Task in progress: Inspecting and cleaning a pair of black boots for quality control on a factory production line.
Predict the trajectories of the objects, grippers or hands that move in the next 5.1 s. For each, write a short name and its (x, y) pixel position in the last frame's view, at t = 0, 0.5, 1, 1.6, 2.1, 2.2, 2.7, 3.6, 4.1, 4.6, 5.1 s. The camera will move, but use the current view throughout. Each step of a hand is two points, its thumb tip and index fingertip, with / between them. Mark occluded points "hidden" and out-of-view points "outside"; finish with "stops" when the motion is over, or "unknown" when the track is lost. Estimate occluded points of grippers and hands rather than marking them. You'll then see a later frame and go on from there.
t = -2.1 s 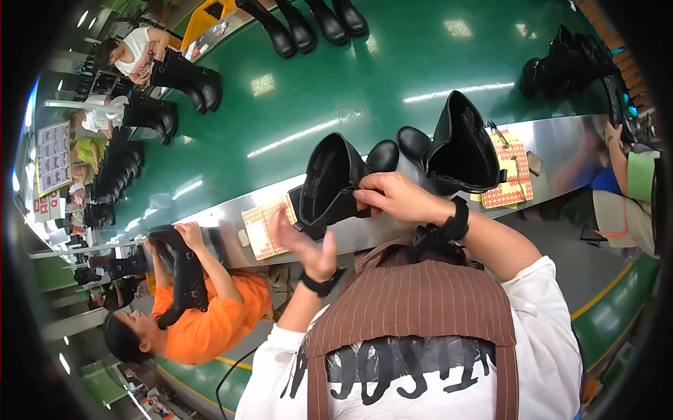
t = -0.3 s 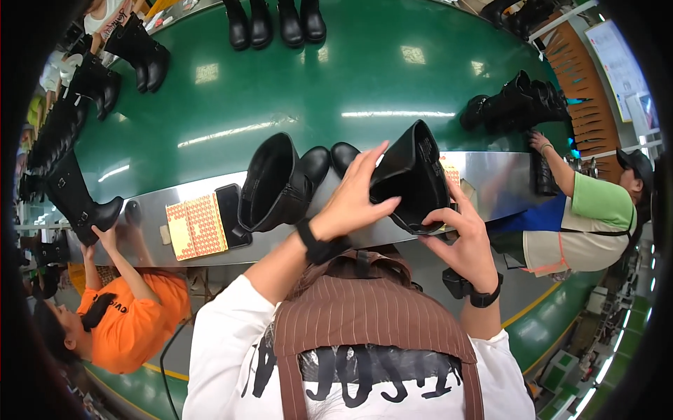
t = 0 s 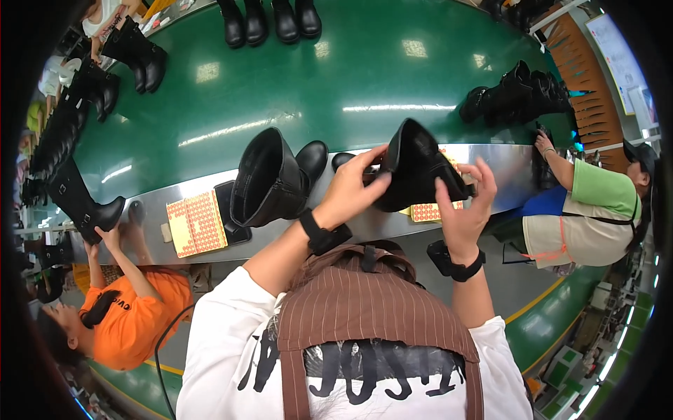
black quilted tall boot: (276, 181) (276, 181) (276, 181) (276, 181) (276, 181) (276, 181) (276, 181) (262, 149) (241, 145) (353, 222) (309, 65)
black quilted tall boot: (410, 170) (409, 175) (409, 174) (418, 170) (418, 170) (418, 170) (406, 171) (421, 139) (440, 138) (416, 220) (390, 66)
left hand: (382, 180)/(381, 149) (374, 206)/(370, 201) (400, 203)/(397, 216) (412, 198)/(412, 209) (414, 198)/(414, 209) (417, 197)/(418, 208) (339, 235)/(329, 247) (301, 168)/(320, 157) (307, 188)/(305, 156) (286, 144)/(318, 133) (277, 151)/(311, 135)
right hand: (441, 186)/(476, 162) (391, 216)/(397, 195) (386, 209)/(391, 200) (470, 210)/(479, 174) (442, 215)/(452, 168) (411, 214)/(414, 183) (386, 212)/(391, 191) (409, 162)/(385, 153) (403, 187)/(383, 160) (399, 152)/(385, 121) (424, 141)/(389, 135)

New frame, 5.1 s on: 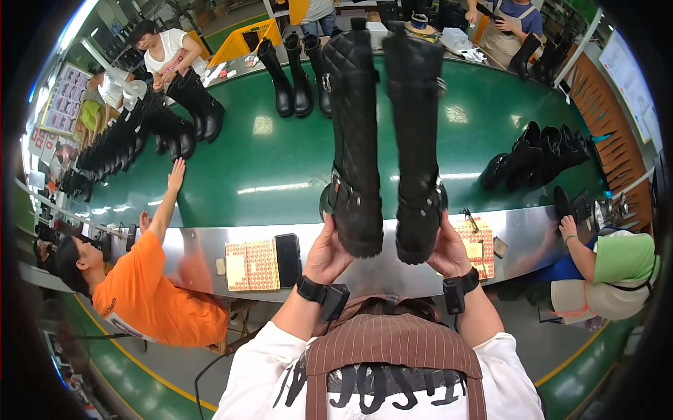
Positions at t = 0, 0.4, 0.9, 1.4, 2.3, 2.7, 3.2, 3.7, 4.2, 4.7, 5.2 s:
black quilted tall boot: (353, 147) (343, 148) (349, 149) (351, 151) (351, 147) (368, 152) (441, 218) (412, 96) (404, 79) (406, 72) (406, 72)
black quilted tall boot: (417, 147) (409, 147) (410, 146) (415, 148) (423, 140) (425, 151) (458, 242) (387, 97) (384, 74) (375, 72) (375, 72)
left hand: (326, 214)/(353, 204) (318, 214)/(343, 204) (323, 214)/(346, 206) (325, 217)/(347, 207) (329, 214)/(346, 202) (332, 213)/(369, 202) (390, 219)/(413, 220) (345, 223)/(355, 226) (341, 234)/(353, 237) (340, 229)/(350, 232) (339, 224)/(346, 227)
right hand: (443, 211)/(416, 206) (441, 208)/(417, 201) (441, 208)/(418, 201) (443, 211)/(423, 204) (448, 209)/(427, 201) (431, 224)/(425, 199) (505, 198)/(475, 118) (412, 71)/(426, 64) (390, 52)/(388, 33) (390, 115)/(391, 104) (504, 155)/(523, 136)

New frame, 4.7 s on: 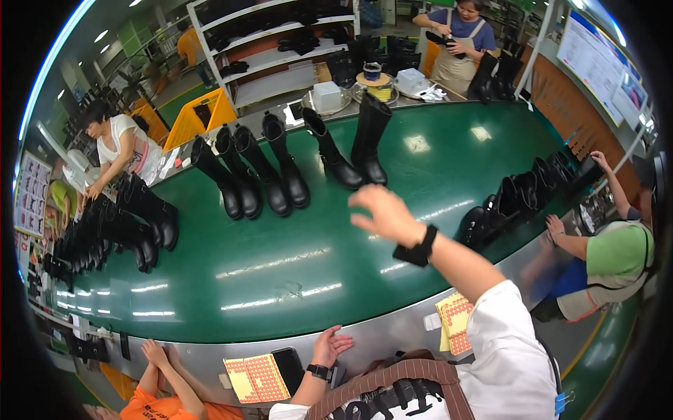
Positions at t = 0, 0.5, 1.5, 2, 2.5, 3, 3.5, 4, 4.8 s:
black quilted tall boot: (484, 223) (484, 223) (311, 268) (268, 288) stops
black quilted tall boot: (498, 210) (498, 210) (325, 228) (263, 220) (275, 241) stops
black quilted tall boot: hidden hidden hidden (518, 204) (518, 204) (517, 202) (505, 216) (383, 332) (308, 315)
black quilted tall boot: hidden hidden hidden (535, 187) (535, 187) (529, 186) (511, 194) (421, 325) (406, 307)
left hand: (329, 329)/(339, 328) (326, 324)/(334, 323) (333, 327)/(342, 324) (329, 327)/(337, 324) (323, 328)/(330, 328) (324, 331)/(331, 332) (366, 327)/(359, 319) (391, 361)/(377, 330) (340, 338)/(328, 326)
right hand: (359, 221)/(358, 206) (489, 229)/(507, 201) (333, 253)/(350, 237) (296, 269)/(290, 251) (527, 193)/(542, 179) (540, 198)/(542, 189) (527, 199)/(531, 186) (426, 374)/(423, 340) (403, 329)/(402, 327)

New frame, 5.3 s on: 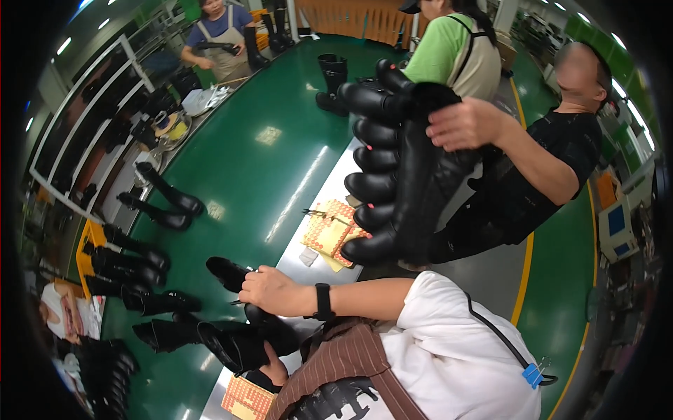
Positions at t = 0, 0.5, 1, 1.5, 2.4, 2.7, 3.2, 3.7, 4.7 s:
black quilted tall boot: (240, 346) (253, 338) (255, 336) (257, 336) (258, 334) (258, 335) (257, 332) (257, 329) (259, 325)
black quilted tall boot: (240, 286) (237, 273) (240, 268) (240, 265) (264, 252) (266, 250) (268, 248) (268, 245) (271, 241)
left hand: (263, 344)/(254, 340) (271, 343)/(256, 337) (272, 341)/(260, 336) (275, 340)/(261, 334) (278, 337)/(262, 334) (275, 336)/(265, 333) (276, 334)/(263, 331) (276, 332)/(262, 328) (279, 326)/(265, 323)
right hand: (253, 300)/(251, 299) (255, 295)/(251, 295) (255, 291)/(252, 290) (257, 287)/(254, 288) (277, 281)/(268, 270) (281, 277)/(272, 266) (281, 274)/(273, 265) (281, 273)/(274, 266) (284, 267)/(278, 260)

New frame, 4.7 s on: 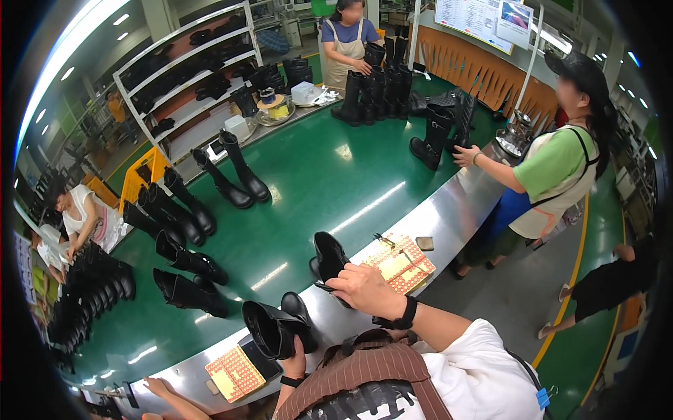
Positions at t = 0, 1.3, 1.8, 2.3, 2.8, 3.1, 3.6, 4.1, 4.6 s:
black quilted tall boot: (278, 327) (282, 323) (268, 326) (275, 331) (277, 331) (274, 315) (295, 315) (289, 316) (285, 312)
black quilted tall boot: (330, 261) (350, 266) (357, 260) stops
left hand: (297, 338)/(285, 329) (317, 340)/(306, 332) (307, 370)/(254, 341) (284, 385)/(298, 375) (284, 385)/(297, 377) (294, 346)/(286, 342) (320, 342)/(293, 336) (325, 331)/(316, 329) (322, 325)/(320, 326)
right hand: (336, 294)/(333, 286) (352, 291)/(342, 273) (300, 322)/(280, 295) (284, 296)/(279, 291) (283, 295)/(279, 290) (294, 294)/(289, 289) (323, 318)/(321, 314) (320, 318)/(329, 322) (301, 316)/(309, 328)

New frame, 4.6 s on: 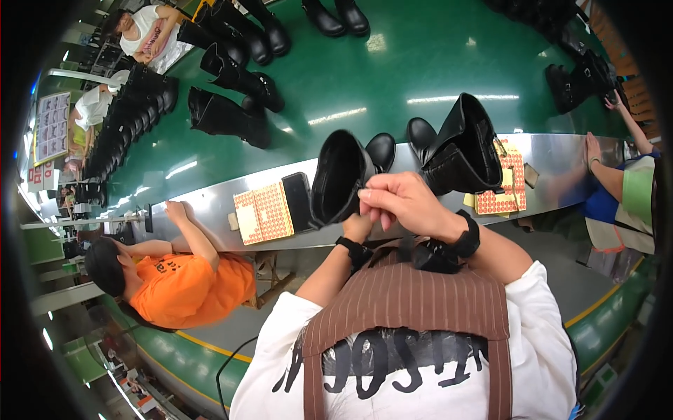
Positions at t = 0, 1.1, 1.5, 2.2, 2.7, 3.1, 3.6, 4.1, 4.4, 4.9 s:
black quilted tall boot: (343, 176) (350, 169) (350, 169) (350, 169) (350, 169) (371, 162) (413, 73) (430, 75) (426, 67) (421, 72)
black quilted tall boot: (459, 148) (477, 132) (490, 103) (460, 98) (525, 83) (481, 93) (500, 72) (497, 73) (501, 74) (513, 78)
left hand: (375, 200)/(371, 198) (433, 179)/(426, 173) (441, 168)/(438, 171) (479, 106)/(484, 125) (373, 238)/(357, 239) (378, 198)/(361, 178) (397, 122)/(401, 103) (404, 128)/(409, 106) (426, 149)/(411, 113) (422, 147)/(406, 116)
right hand: (362, 193)/(365, 212) (454, 182)/(456, 171) (461, 177)/(462, 146) (456, 154)/(456, 131) (486, 140)/(475, 119) (466, 134)/(451, 125) (481, 108)/(460, 94) (486, 108)/(460, 95) (486, 111)/(461, 97) (475, 124)/(461, 108)

